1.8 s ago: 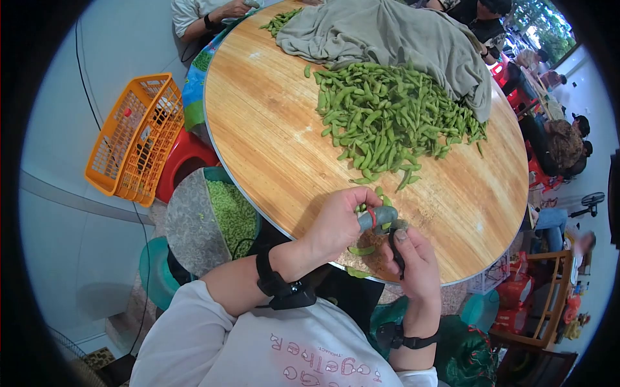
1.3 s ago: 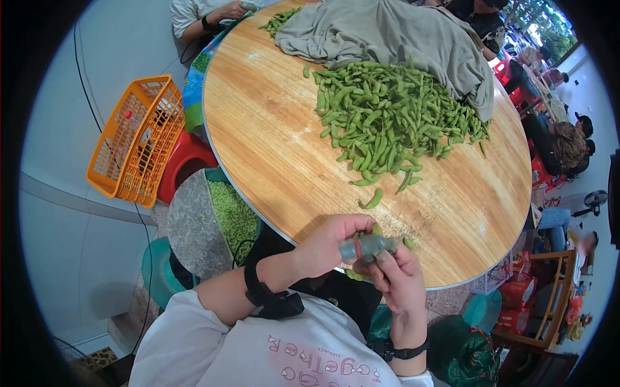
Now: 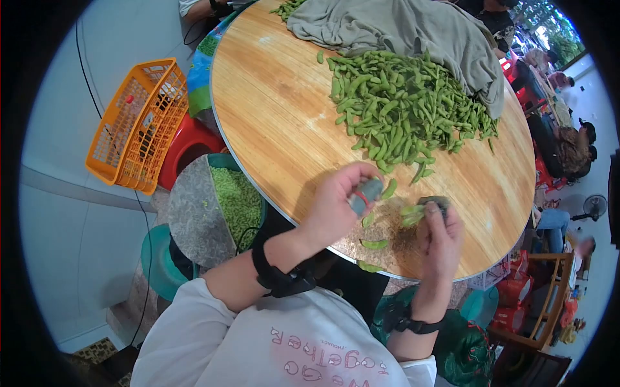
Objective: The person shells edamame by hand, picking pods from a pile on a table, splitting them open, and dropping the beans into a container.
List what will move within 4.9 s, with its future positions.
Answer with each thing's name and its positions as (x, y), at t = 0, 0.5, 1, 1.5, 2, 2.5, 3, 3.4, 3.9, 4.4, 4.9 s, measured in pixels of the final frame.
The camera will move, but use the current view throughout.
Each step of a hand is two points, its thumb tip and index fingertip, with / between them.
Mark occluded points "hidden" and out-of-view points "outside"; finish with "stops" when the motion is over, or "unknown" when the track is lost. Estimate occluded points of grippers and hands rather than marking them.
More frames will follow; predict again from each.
small dark shelling knife: (433, 204) (398, 181) (399, 238) (400, 245) (407, 217) (403, 188) (413, 243) (398, 251) (400, 249) (409, 228) (418, 207)
handful of shelled beans: hidden hidden (362, 205) (369, 212) (373, 207) (369, 214) (364, 222) (358, 214) (363, 199) (368, 186) (367, 199)
green edamame pod: (389, 189) (382, 183) (393, 215) (399, 218) (391, 203) (374, 198) hidden hidden hidden hidden hidden
short green edamame pod: hidden hidden (401, 171) (401, 171) (401, 171) (402, 203) (401, 239) (390, 230) (393, 237) hidden hidden
left hand: (376, 196)/(382, 182) (363, 192)/(370, 180) (385, 215)/(390, 206) (392, 220)/(395, 213) (393, 220)/(397, 205) (363, 189)/(372, 184) (387, 239)/(396, 225) (382, 228)/(390, 217) (389, 233)/(396, 226) (384, 195)/(389, 188) (369, 210)/(380, 202)
right hand: (430, 204)/(423, 209) (398, 192)/(405, 187) (406, 224)/(393, 239) (401, 231)/(393, 242) (402, 217)/(394, 223) (396, 192)/(407, 187) (404, 242)/(399, 244) (401, 239)/(390, 249) (402, 237)/(392, 240) (401, 231)/(398, 231) (410, 219)/(412, 208)

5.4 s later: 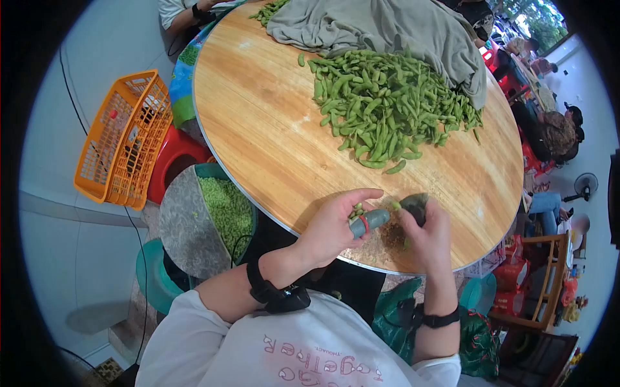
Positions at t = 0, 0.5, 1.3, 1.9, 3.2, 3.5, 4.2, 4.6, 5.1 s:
small dark shelling knife: (415, 208) (395, 243) (395, 192) (409, 225) (416, 227) (415, 232) (420, 218) (413, 242) (383, 165)
handful of shelled beans: (356, 211) (357, 215) (350, 191) (362, 216) (380, 230) (375, 226) (375, 216) (203, 174) hidden
green edamame pod: (394, 205) (384, 229) hidden hidden hidden hidden hidden hidden hidden
green edamame pod: (395, 168) (395, 168) (395, 168) (388, 220) (398, 220) (393, 227) (390, 239) (398, 256) (396, 255)
left hand: (379, 222)/(385, 201) (381, 216)/(384, 212) (364, 206)/(371, 191) (390, 227)/(394, 214) (388, 237)/(407, 208) (390, 241)/(410, 216) (390, 226)/(397, 215) (196, 152)/(205, 143) (174, 169)/(174, 157)
right hand: (399, 212)/(406, 207) (396, 232)/(389, 244) (396, 194)/(393, 199) (399, 226)/(393, 233) (402, 224)/(402, 223) (399, 232)/(402, 229) (411, 216)/(408, 222) (410, 235)/(414, 236) (383, 173)/(395, 167)

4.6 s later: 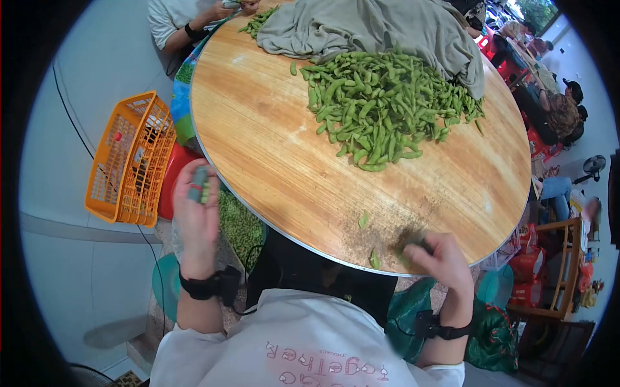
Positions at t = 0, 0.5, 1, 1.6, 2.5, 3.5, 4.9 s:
small dark shelling knife: (418, 243) (382, 167) (395, 180) (406, 222) (412, 214) (408, 212) (400, 242)
green edamame pod: (372, 167) (368, 173) (372, 182) (390, 218) (392, 203) hidden hidden
green edamame pod: hidden hidden hidden hidden hidden (401, 173) (386, 216)
left hand: (196, 171)/(204, 162) (180, 187)/(179, 175) (371, 234)/(377, 220) (381, 209)/(387, 204) (395, 213)/(398, 205) (396, 244)/(416, 220) (384, 219)/(391, 203)
right hand: (414, 236)/(419, 237) (382, 176)/(394, 169) (393, 191)/(400, 185) (399, 225)/(395, 230) (404, 215)/(398, 221) (404, 222)/(404, 214) (399, 230)/(390, 237)

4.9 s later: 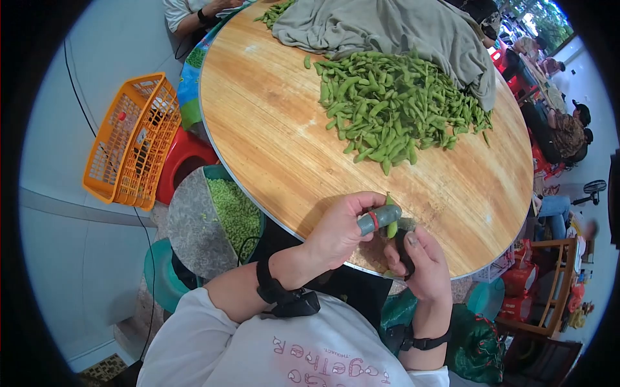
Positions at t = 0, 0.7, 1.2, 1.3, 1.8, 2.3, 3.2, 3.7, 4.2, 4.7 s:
small dark shelling knife: (403, 246) (412, 231) (427, 155) (417, 158) (432, 210) (408, 252) (412, 225) (418, 213) (433, 210) (439, 265)
green edamame pod: (391, 219) (392, 215) (370, 194) (371, 197) (386, 241) hidden hidden hidden hidden hidden
green edamame pod: hidden hidden hidden hidden (414, 200) (396, 220) (390, 228) (393, 220) (410, 227) (434, 298)
left hand: (389, 221)/(397, 206) (392, 228)/(396, 224) (363, 194)/(373, 183) (363, 197)/(375, 187) (383, 237)/(391, 233) (395, 227)/(396, 222) (397, 226)/(398, 217) (394, 219)/(405, 197) (392, 234)/(427, 200) (364, 241)/(374, 230)
right hand: (403, 233)/(393, 240) (403, 234)/(395, 241) (418, 152)/(425, 154) (412, 161)/(422, 159) (418, 212)/(427, 208) (410, 239)/(399, 245) (398, 227)/(395, 224) (410, 210)/(407, 216) (423, 208)/(422, 213) (461, 246)/(453, 247)

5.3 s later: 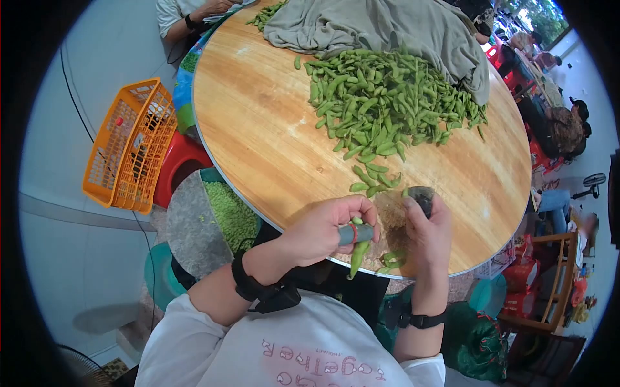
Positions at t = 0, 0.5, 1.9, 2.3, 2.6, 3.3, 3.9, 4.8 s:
small dark shelling knife: (420, 200) (402, 235) (390, 232) (369, 185) (366, 191) (384, 251) (395, 232) (400, 195)
green edamame pod: (357, 256) (390, 219) (369, 227) (348, 228) hidden hidden hidden hidden
green edamame pod: hidden hidden (357, 188) (357, 188) (354, 190) (372, 227) (379, 227) hidden
left hand: (374, 231)/(377, 227) (391, 210)/(394, 206) (373, 242)/(372, 230) (335, 226)/(356, 219) (334, 203)/(344, 184) (369, 217)/(372, 212) (377, 240)/(383, 229) (370, 224)/(383, 212)
right hand: (407, 201)/(407, 202) (404, 226)/(395, 240) (381, 235)/(372, 245) (364, 198)/(373, 194) (359, 203)/(371, 199) (390, 235)/(376, 249) (385, 235)/(377, 239) (390, 193)/(403, 194)

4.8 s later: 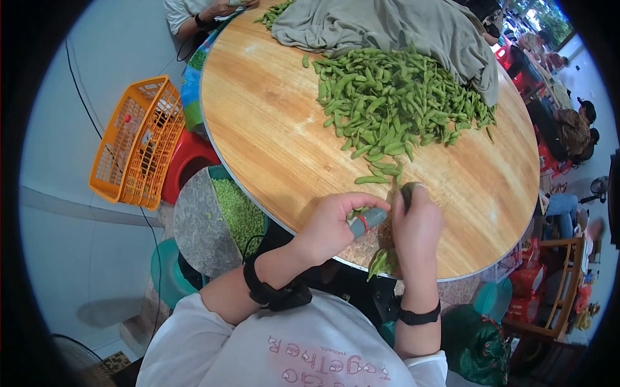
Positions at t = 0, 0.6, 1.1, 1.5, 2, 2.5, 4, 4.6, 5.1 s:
small dark shelling knife: (408, 195) (398, 253) (407, 231) (435, 221) (441, 213) (410, 233) hidden (389, 251) (395, 264)
green edamame pod: (395, 187) (382, 209) (391, 216) (416, 208) hidden hidden hidden hidden hidden
green edamame pod: (371, 179) (371, 179) (371, 179) (371, 179) (406, 208) (377, 213) hidden hidden hidden
green edamame pod: hidden hidden hidden hidden (374, 180) (374, 180) (375, 188) (375, 227) (383, 249)
left hand: (377, 225)/(389, 212) (383, 234)/(389, 216) (398, 247)/(393, 231) (383, 222)/(390, 214) (376, 245)/(384, 239) (385, 223)/(388, 212) (338, 210)/(344, 205) (371, 217)/(377, 210) (376, 234)/(383, 228)
right hand: (398, 193)/(410, 195) (404, 235)/(392, 249) (398, 236)/(390, 244) (425, 217)/(425, 212) (434, 218)/(439, 209) (394, 233)/(402, 231) (362, 188)/(388, 195) (393, 236)/(382, 253) (392, 248)/(381, 254)

